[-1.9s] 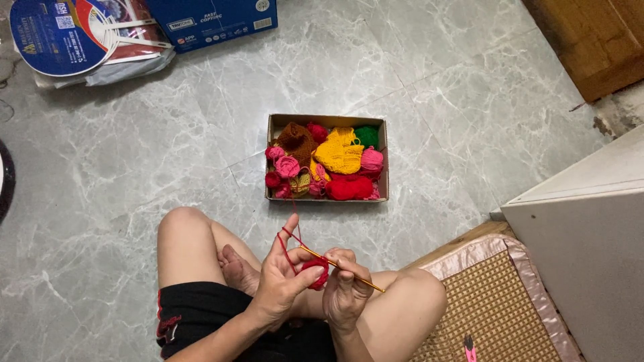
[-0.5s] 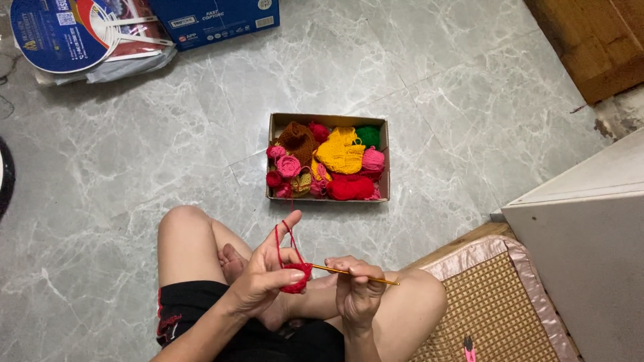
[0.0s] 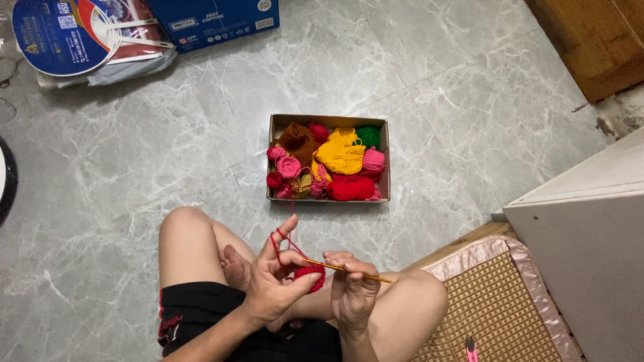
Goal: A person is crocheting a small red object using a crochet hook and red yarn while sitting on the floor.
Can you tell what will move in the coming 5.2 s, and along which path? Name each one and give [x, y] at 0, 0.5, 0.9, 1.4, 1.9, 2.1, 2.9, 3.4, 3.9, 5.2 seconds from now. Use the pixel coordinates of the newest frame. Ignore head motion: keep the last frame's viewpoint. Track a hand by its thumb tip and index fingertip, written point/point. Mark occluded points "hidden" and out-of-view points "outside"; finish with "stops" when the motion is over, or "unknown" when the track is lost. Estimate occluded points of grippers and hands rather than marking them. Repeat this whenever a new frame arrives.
gold crochet hook: [348, 270] [333, 275] [341, 271] [359, 268] [339, 273] [345, 276] [350, 267] [362, 271] [361, 275] [329, 287]
left hand: [314, 279]/[292, 218] [320, 277]/[282, 217] [317, 284]/[301, 213] [302, 279]/[294, 211] [320, 285]/[304, 223] [312, 278]/[300, 222] [313, 280]/[300, 224] [309, 283]/[303, 237] [312, 284]/[310, 248] [306, 279]/[296, 214]
right hand: [353, 280]/[345, 270] [318, 275]/[322, 266] [347, 281]/[337, 270] [365, 273]/[357, 266] [340, 280]/[332, 270] [344, 282]/[338, 270] [364, 269]/[354, 260] [373, 275]/[361, 268] [367, 277]/[356, 271] [324, 291]/[321, 286]

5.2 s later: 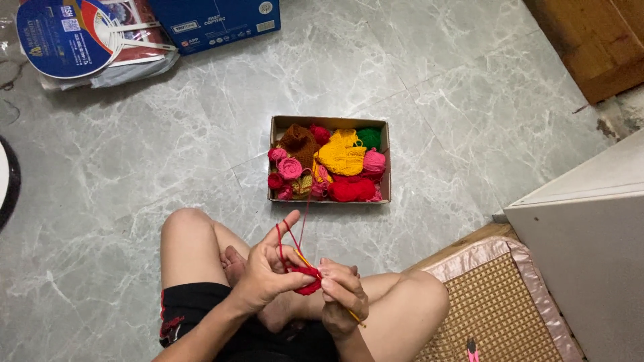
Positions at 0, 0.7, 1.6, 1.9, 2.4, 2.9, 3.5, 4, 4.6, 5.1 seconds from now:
gold crochet hook: [330, 288] [356, 294] [333, 278] [336, 283] [359, 283] [332, 278] [360, 274] [342, 277] [352, 274] [344, 279]
small red crochet piece with its yarn: [306, 281] [298, 270] [312, 276] [307, 278] [302, 273] [307, 278] [295, 269] [311, 268] [319, 274] [313, 274]
left hand: [307, 280]/[297, 214] [298, 271]/[299, 225] [318, 279]/[305, 231] [308, 279]/[298, 219] [307, 274]/[304, 224] [308, 278]/[314, 232] [295, 268]/[292, 255] [312, 278]/[304, 231] [320, 282]/[306, 234] [315, 278]/[290, 226]
right hand: [325, 291]/[322, 287] [358, 298]/[354, 289] [320, 275]/[324, 266] [332, 290]/[328, 279] [360, 290]/[356, 279] [329, 287]/[326, 278] [370, 276]/[360, 270] [341, 284]/[338, 274] [353, 283]/[350, 269] [347, 287]/[342, 275]

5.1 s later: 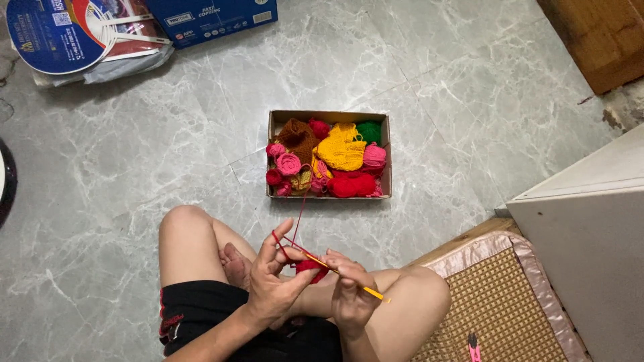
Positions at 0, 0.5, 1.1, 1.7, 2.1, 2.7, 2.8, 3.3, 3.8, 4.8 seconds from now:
gold crochet hook: [343, 275] [334, 261] [350, 277] [361, 268] [367, 272] [367, 272] [367, 273] [365, 271] [371, 276] [374, 282]
small red crochet piece with its yarn: [312, 269] [315, 273] [312, 271] [313, 274] [315, 275] [312, 280] [313, 280] [313, 279] [313, 282] [314, 285]
left hand: [314, 273]/[288, 222] [319, 278]/[292, 222] [313, 275]/[291, 224] [311, 281]/[302, 233] [308, 282]/[309, 242] [308, 282]/[315, 253] [310, 282]/[316, 255] [310, 285]/[316, 264] [314, 286]/[315, 266] [311, 291]/[317, 265]
right hand: [346, 283]/[340, 271] [332, 280]/[333, 271] [350, 280]/[340, 268] [375, 270]/[362, 264] [377, 275]/[363, 268] [371, 275]/[359, 269] [371, 275]/[359, 269] [374, 272]/[362, 267] [379, 278]/[365, 273] [380, 285]/[366, 279]

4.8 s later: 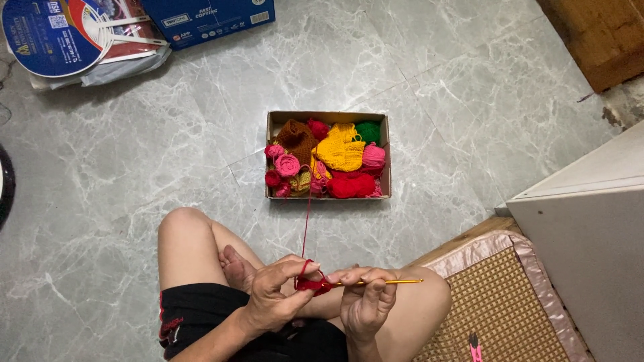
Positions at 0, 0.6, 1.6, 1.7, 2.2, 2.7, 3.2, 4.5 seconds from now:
gold crochet hook: [374, 283] [373, 281] [367, 276] [371, 280] [359, 282] [373, 281] [364, 274] [350, 294]
left hand: [311, 291]/[317, 266] [318, 291]/[319, 282] [322, 290]/[320, 285] [323, 287]/[322, 279] [320, 281]/[314, 254] [318, 286]/[312, 282] [318, 286]/[316, 280] [321, 279]/[314, 245]
right hand: [380, 285]/[366, 279] [378, 282]/[364, 278] [377, 278]/[364, 273] [377, 283]/[364, 276] [352, 286]/[349, 276] [369, 282]/[364, 277] [368, 277]/[360, 271] [333, 287]/[334, 279]

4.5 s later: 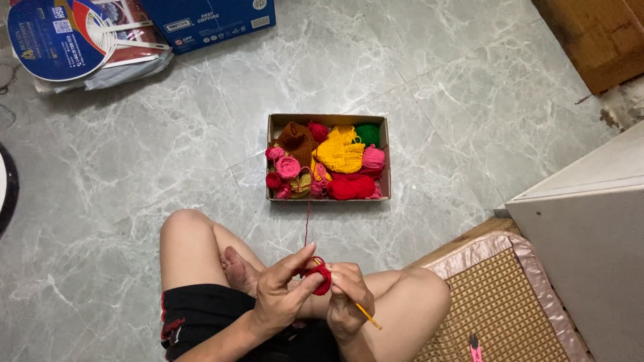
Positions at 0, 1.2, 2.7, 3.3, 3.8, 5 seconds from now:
gold crochet hook: [348, 295] [386, 309] [331, 317] [344, 257] [383, 254] [356, 264]
small red crochet piece with its yarn: [319, 280] [341, 351] hidden [334, 283] [376, 281] [342, 295]
left hand: [319, 280]/[312, 246] [269, 195]/[272, 208] [268, 63]/outside [309, 271]/[324, 221] [296, 250]/[293, 254] [304, 260]/[327, 253]
right hand: [331, 287]/[332, 279] [378, 343]/[371, 348] outside [348, 258]/[341, 260] [393, 254]/[383, 257] [355, 270]/[350, 272]

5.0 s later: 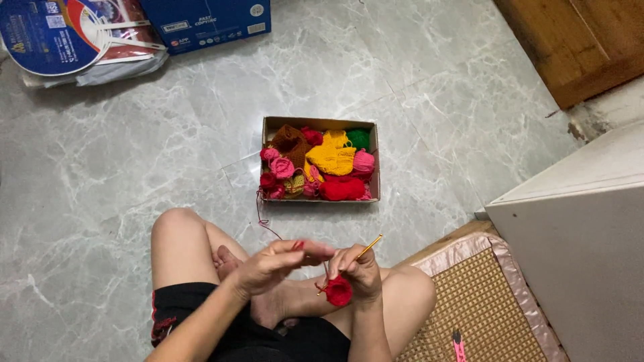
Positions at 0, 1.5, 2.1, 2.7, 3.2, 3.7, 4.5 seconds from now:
gold crochet hook: [352, 261] [346, 264] [336, 281] [361, 292] [363, 282] [339, 270] [347, 278]
small red crochet piece with its yarn: [338, 292] [320, 254] [317, 272] [307, 270] [310, 276] [312, 269] [304, 271]
left hand: [303, 257]/[325, 251] [326, 256]/[289, 207] [314, 275]/[289, 215] [303, 268]/[304, 218] [306, 279]/[310, 222] [316, 271]/[303, 222] [303, 275]/[297, 211]
right hand: [351, 268]/[346, 269] [331, 259]/[332, 251] [325, 277]/[326, 269] [351, 290]/[347, 280] [362, 285]/[355, 275] [330, 270]/[325, 261] [342, 283]/[335, 271]

